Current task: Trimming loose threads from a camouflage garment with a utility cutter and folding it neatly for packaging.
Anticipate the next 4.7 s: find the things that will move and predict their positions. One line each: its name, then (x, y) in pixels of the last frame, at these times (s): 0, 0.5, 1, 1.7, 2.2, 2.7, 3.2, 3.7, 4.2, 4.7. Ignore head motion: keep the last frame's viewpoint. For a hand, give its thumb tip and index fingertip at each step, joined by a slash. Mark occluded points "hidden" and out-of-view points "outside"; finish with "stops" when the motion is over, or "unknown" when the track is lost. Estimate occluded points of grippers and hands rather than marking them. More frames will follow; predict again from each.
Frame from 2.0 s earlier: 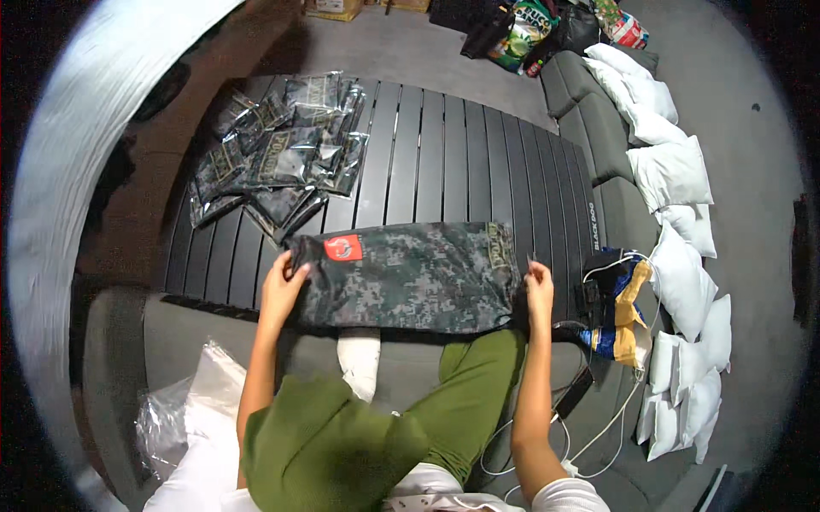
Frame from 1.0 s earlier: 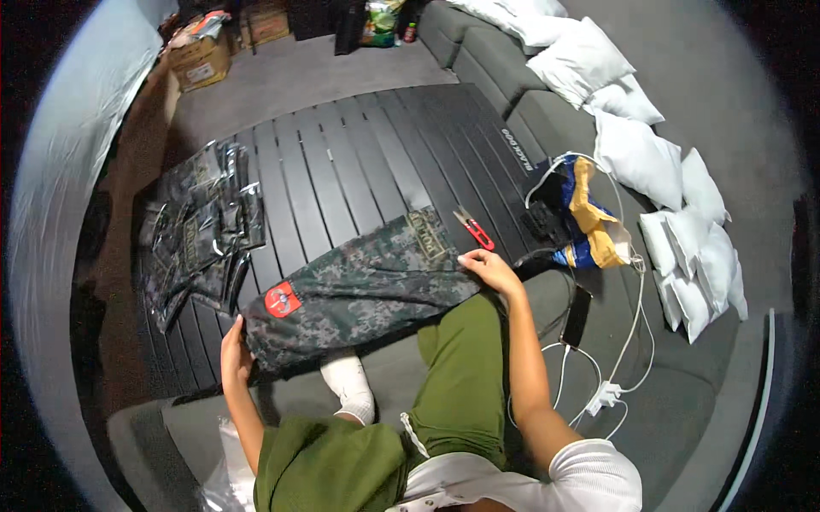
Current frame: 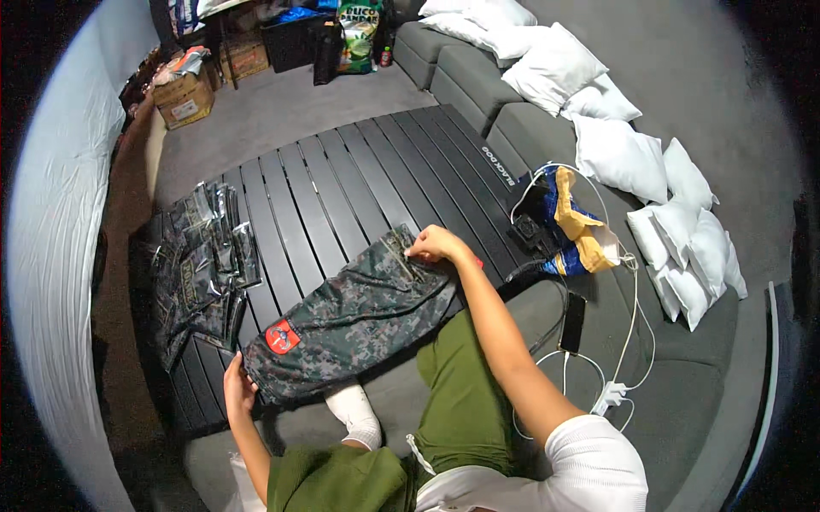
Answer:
camouflage garment with red patch: (352, 317) (347, 327) (342, 329) (313, 331) (306, 314) (321, 313) (302, 285) (346, 322) (336, 312) (335, 312)
left hand: (238, 353)/(243, 362) (234, 356)/(243, 362) (228, 347)/(239, 358) (183, 372)/(191, 384) (170, 398)/(169, 387) (177, 358)/(174, 354) (195, 368)/(194, 372) (257, 398)/(255, 393) (237, 344)/(237, 343) (236, 338)/(233, 341)
right hand: (405, 251)/(420, 255) (435, 280)/(443, 284) (423, 226)/(427, 236) (454, 210)/(456, 215) (497, 203)/(496, 200) (485, 203)/(486, 195) (495, 217)/(502, 201) (472, 273)/(477, 267) (432, 234)/(436, 224) (430, 232)/(431, 228)

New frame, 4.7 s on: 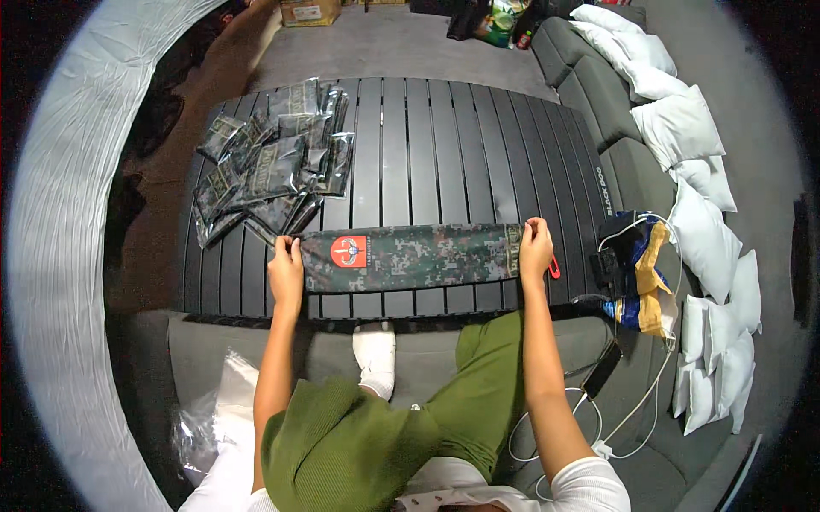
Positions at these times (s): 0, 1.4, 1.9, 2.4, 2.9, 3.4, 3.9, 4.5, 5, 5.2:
camouflage garment with red patch: (410, 257) (411, 261) (373, 270) (415, 304) (410, 275) stops
left hand: (296, 240)/(291, 241) (333, 270)/(323, 247) (391, 266)/(401, 263) (363, 296)/(409, 291) (302, 269)/(314, 268) (301, 272)/(294, 266) (300, 264)/(291, 259) (295, 262)/(287, 258) (322, 275)/(314, 253) (298, 268)/(290, 252)
right hand: (530, 224)/(532, 222) (511, 255)/(523, 256) (390, 358)/(386, 340) (497, 269)/(437, 256) (518, 259)/(508, 247) (542, 267)/(545, 257) (525, 250)/(531, 243) (523, 241)/(529, 229) (496, 258)/(503, 236) (522, 251)/(528, 236)

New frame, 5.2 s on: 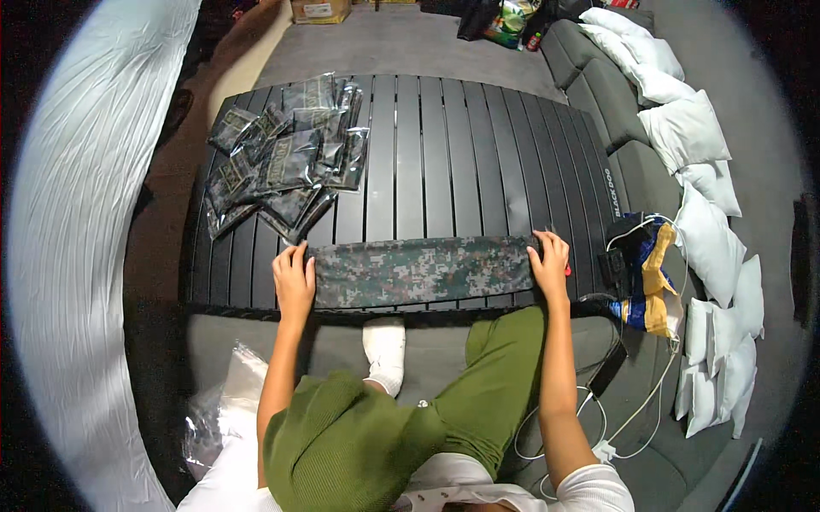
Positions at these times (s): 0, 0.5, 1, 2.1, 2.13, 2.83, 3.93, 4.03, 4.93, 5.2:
camouflage garment with red patch: (422, 271) (426, 267) (423, 269) (426, 273) (426, 272) (434, 273) (378, 271) (375, 272) stops
left hand: (310, 261)/(302, 244) (311, 260)/(305, 258) (313, 264)/(302, 249) (314, 274)/(302, 252) (312, 274)/(302, 253) (354, 278)/(347, 252) (336, 261)/(342, 257) (325, 265)/(326, 257) (344, 276)/(325, 255) (358, 279)/(340, 251)
right hand: (532, 249)/(538, 235) (552, 246)/(554, 243) (537, 249)/(546, 236) (548, 250)/(555, 239) (549, 251)/(555, 241) (525, 260)/(536, 242) (415, 342)/(417, 318) (431, 338)/(434, 317) (414, 280)/(412, 256) (405, 281)/(402, 249)

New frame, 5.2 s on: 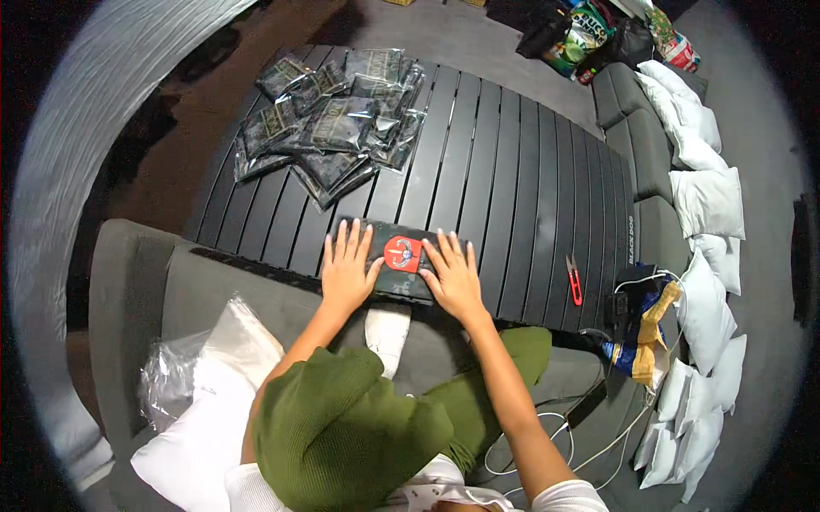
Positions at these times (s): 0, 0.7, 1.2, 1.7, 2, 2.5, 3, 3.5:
camouflage garment with red patch: (398, 262) (439, 248) (437, 243) (430, 235) (437, 240) (439, 233) (442, 251) (443, 247)
left hand: (379, 258)/(368, 226) (424, 313)/(449, 294) (425, 244)/(413, 251) (413, 212)/(402, 220) (401, 218)/(386, 214) (421, 259)/(433, 235) (416, 226)/(412, 225) (412, 279)/(418, 258)
right hand: (424, 271)/(430, 240) (469, 316)/(465, 277) (464, 250)/(463, 244) (463, 214)/(466, 229) (473, 219)/(482, 232) (471, 263)/(467, 243) (476, 237)/(477, 240) (465, 286)/(472, 269)

